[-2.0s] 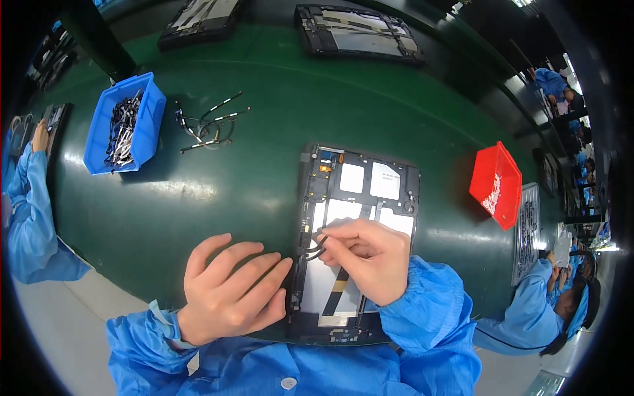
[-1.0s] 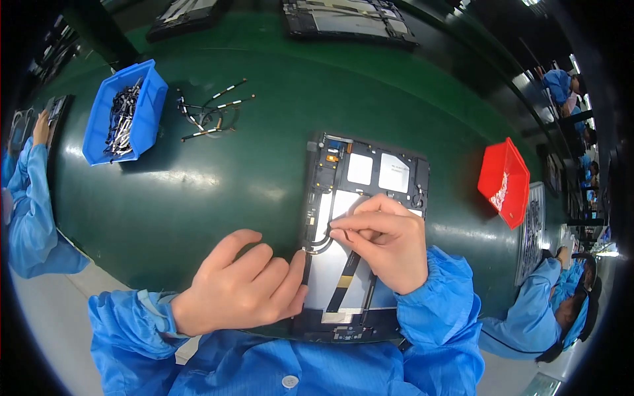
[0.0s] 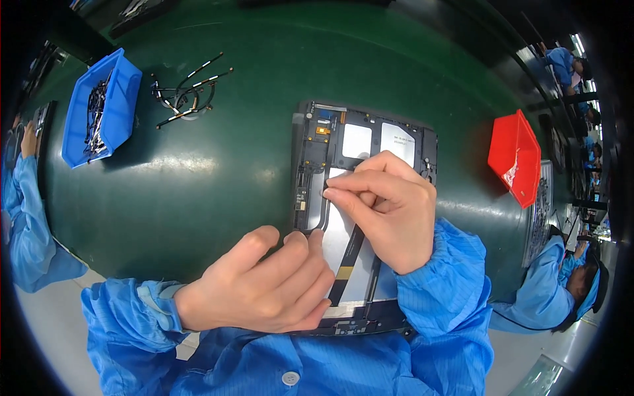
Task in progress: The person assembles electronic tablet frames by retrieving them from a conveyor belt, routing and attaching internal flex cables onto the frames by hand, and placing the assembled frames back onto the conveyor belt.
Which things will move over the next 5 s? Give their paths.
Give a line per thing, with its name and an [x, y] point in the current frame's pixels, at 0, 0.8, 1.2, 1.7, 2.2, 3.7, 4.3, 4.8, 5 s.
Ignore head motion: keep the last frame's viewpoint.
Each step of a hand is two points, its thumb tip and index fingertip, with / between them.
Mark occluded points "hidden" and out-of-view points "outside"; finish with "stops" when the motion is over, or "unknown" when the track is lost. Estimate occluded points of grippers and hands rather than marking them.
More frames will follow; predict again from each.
black tablet frame with silver panels: [362, 216] [362, 216] [359, 215] [360, 215] [393, 99] outside stops
black tablet frame with silver panels: outside outside outside outside outside outside outside outside [384, 145]
left hand: [320, 291]/[302, 268] [296, 318]/[276, 257] [299, 285]/[284, 246] [297, 283]/[298, 226] [211, 116]/[215, 91] [204, 94]/[205, 78] [230, 96]/[230, 79] [209, 89]/[208, 75] [187, 77]/[186, 69]
right hand: [336, 194]/[336, 178] [356, 308]/[342, 289] [333, 330]/[315, 315] [338, 321]/[316, 308] [377, 200]/[377, 160] outside outside outside [448, 53]/[421, 35]

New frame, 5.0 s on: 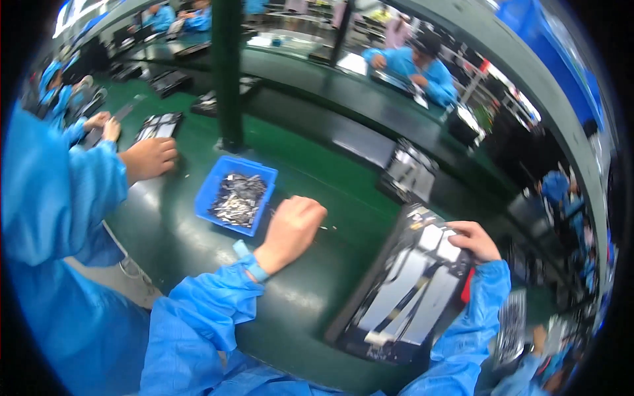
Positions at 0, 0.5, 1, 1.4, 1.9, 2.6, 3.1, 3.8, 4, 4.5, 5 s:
black tablet frame with silver panels: [406, 287] [394, 311] stops
thin black flex cable: hidden [371, 256] [403, 304] [399, 326] [388, 325] [371, 307] [357, 321] [373, 340] [386, 315] [369, 313] [374, 302]
left hand: [318, 219]/[321, 215] [362, 257]/[360, 249] [391, 326]/[394, 321] [389, 334]/[403, 323] [387, 334]/[390, 329] [359, 327]/[364, 323] [356, 324]/[357, 322] [357, 352]/[361, 341] [349, 360]/[350, 329] [332, 329]/[353, 315] [342, 324]/[356, 317]
right hand: [450, 240]/[439, 227] [402, 298]/[402, 275] [401, 327]/[407, 311] [407, 327]/[409, 315] [394, 338]/[397, 323] [498, 292]/[500, 287] [440, 308]/[458, 284] [387, 339]/[381, 326] [386, 322]/[384, 311] [375, 313]/[373, 304] [378, 309]/[378, 299]

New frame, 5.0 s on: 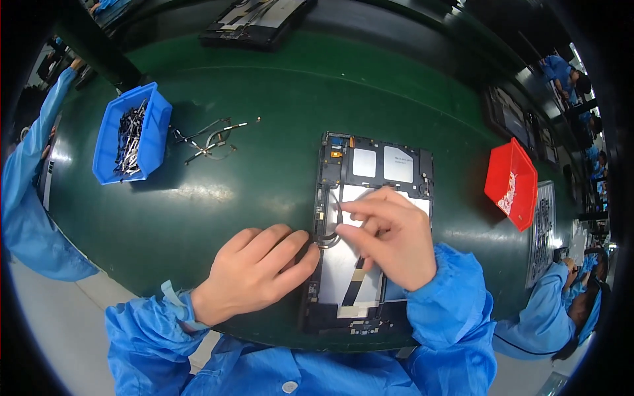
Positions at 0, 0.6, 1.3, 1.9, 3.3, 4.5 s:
black tablet frame with silver panels: [371, 233] [371, 233] [371, 233] [371, 233] [372, 235] [290, 17]
left hand: [295, 261]/[310, 249] [315, 272]/[318, 264] [322, 270]/[317, 269] [317, 268]/[315, 263] [295, 261]/[311, 249] [220, 149]/[211, 142]
right hand: [345, 229]/[343, 212] [348, 222]/[349, 211] [350, 203]/[352, 196] [350, 202]/[351, 187] [425, 233]/[435, 201] [339, 35]/[342, 15]

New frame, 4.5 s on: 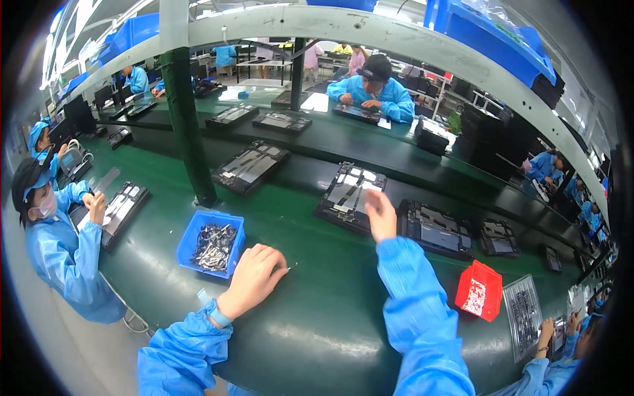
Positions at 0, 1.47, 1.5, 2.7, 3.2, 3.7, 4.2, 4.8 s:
black tablet frame with silver panels: [436, 230] [436, 230] [436, 230] [436, 230] [436, 230] [397, 216] [376, 285] [384, 329]
thin black flex cable: hidden [367, 319] [367, 319] [373, 299] [339, 235] [366, 214] [369, 375] [354, 379]
left hand: [287, 274]/[284, 268] [359, 326]/[374, 313] [359, 326]/[374, 313] [359, 321]/[367, 319] [337, 256]/[345, 255] [364, 222]/[367, 223] [363, 378]/[361, 384] [332, 381]/[336, 381]
right hand: [366, 209]/[369, 193] [368, 315]/[359, 298] [368, 315]/[359, 299] [413, 293]/[411, 291] [487, 284]/[493, 277] [421, 237]/[435, 227] [423, 234]/[417, 236] [422, 300]/[434, 279]

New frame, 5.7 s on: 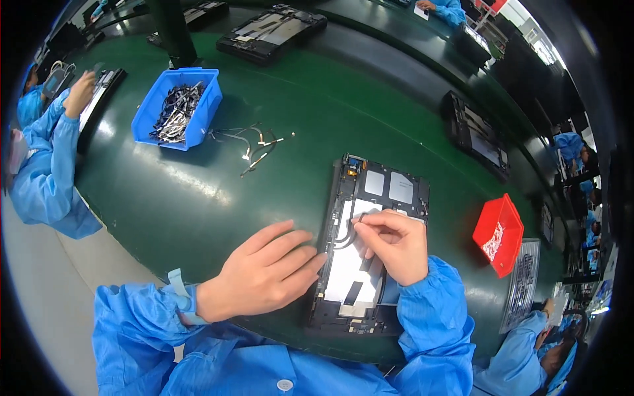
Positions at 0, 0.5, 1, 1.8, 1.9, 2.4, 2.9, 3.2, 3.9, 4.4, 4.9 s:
black tablet frame with silver panels: [371, 245] [371, 245] [371, 245] [371, 245] [371, 245] [371, 245] [373, 242] [381, 179] [338, 28] [282, 11] [282, 11]
black tablet frame with silver panels: [477, 134] [477, 134] [477, 134] [477, 134] [477, 134] [477, 134] [477, 134] [477, 134] [477, 134] [422, 91] [412, 86]
thin black flex cable: [352, 234] [350, 235] [349, 231] [351, 218] [351, 218] [351, 219] [351, 216] hidden hidden hidden hidden
left hand: [308, 273]/[317, 258] [309, 262]/[321, 248] [316, 275]/[335, 262] [340, 286]/[342, 266] [342, 289]/[342, 266] [343, 292]/[345, 263] [315, 268]/[323, 223] [301, 144]/[307, 124] [305, 149]/[305, 140] [289, 135]/[288, 125] [259, 88]/[257, 87]
right hand: [358, 230]/[355, 222] [353, 234]/[352, 223] [358, 232]/[357, 220] [357, 215]/[362, 203] [358, 216]/[364, 194] [364, 238]/[357, 210] [403, 290]/[431, 252] [425, 220]/[452, 183] [362, 56]/[381, 46] [446, 120]/[467, 126] [465, 100]/[465, 110]

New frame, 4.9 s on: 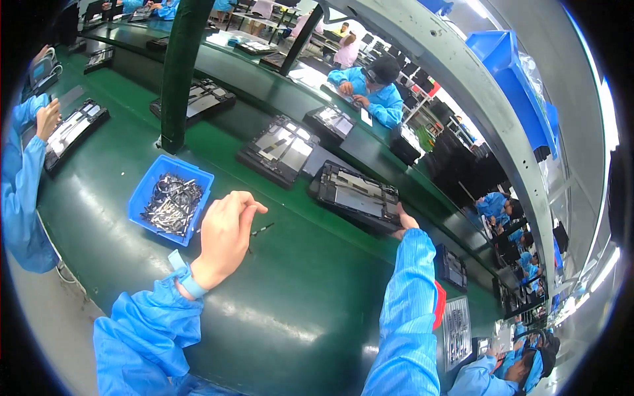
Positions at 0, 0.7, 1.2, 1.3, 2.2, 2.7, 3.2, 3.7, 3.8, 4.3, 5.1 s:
black tablet frame with silver panels: [357, 196] [334, 301] stops
thin black flex cable: [260, 230] [274, 240] [335, 282] [351, 288] [357, 298] [328, 295] [339, 306] [333, 313] [328, 311] [295, 277] hidden
left hand: [259, 207]/[259, 207] [272, 219]/[270, 219] [310, 266]/[310, 264] [317, 278]/[318, 277] [329, 324]/[332, 326] [330, 330]/[336, 321] [331, 329]/[344, 314] [331, 329]/[332, 325] [328, 333]/[328, 326] [290, 300]/[297, 300] [298, 276]/[302, 283]
right hand: [398, 204]/[398, 210] [363, 258]/[357, 249] [334, 312]/[333, 284] [346, 306]/[342, 286] [344, 314]/[338, 302] [342, 319]/[341, 307] [348, 321]/[350, 307] [339, 332]/[343, 315] [339, 332]/[343, 317] [439, 308]/[442, 304] [362, 300]/[379, 279]

